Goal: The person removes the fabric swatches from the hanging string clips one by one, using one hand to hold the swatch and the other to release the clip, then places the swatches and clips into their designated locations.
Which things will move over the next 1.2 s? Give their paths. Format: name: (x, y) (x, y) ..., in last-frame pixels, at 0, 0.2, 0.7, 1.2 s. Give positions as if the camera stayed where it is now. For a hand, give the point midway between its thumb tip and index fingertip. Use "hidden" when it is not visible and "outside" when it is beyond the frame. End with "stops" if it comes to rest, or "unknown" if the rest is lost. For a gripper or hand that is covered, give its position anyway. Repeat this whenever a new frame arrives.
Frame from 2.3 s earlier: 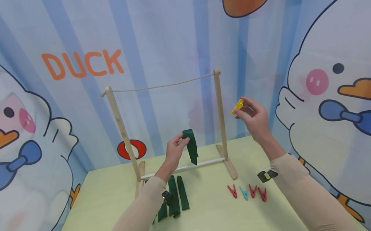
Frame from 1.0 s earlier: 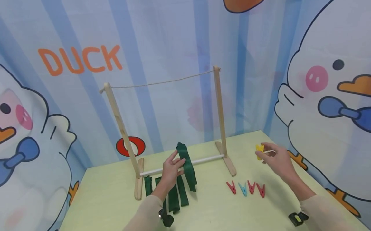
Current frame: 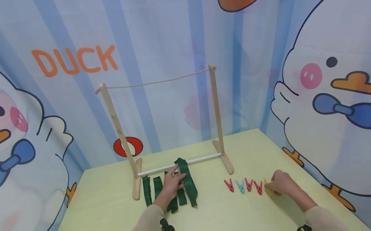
dark green fabric strip: (188, 181) (189, 184) (190, 188) hidden
left hand: (182, 164) (183, 167) (184, 172) unknown

